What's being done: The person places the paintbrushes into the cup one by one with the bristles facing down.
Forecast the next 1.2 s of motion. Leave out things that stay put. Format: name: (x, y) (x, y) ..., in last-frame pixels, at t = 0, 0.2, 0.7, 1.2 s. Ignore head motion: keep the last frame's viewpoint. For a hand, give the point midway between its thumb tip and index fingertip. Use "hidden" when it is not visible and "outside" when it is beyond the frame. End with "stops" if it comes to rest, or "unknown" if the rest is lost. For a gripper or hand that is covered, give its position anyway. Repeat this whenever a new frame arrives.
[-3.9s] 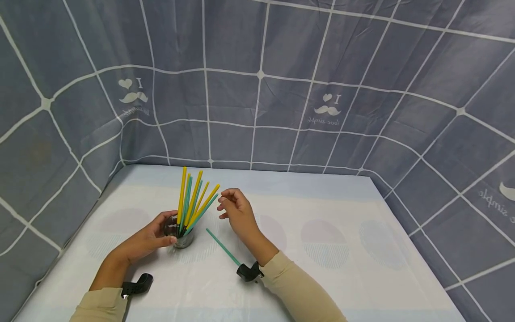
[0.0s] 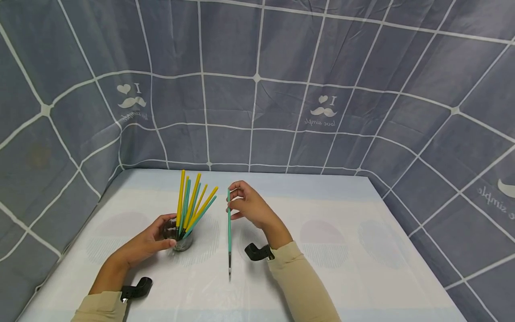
teal green paintbrush: (229, 234) (226, 218) (214, 206) (205, 213)
right hand: (225, 197) (233, 185) (234, 180) (223, 189)

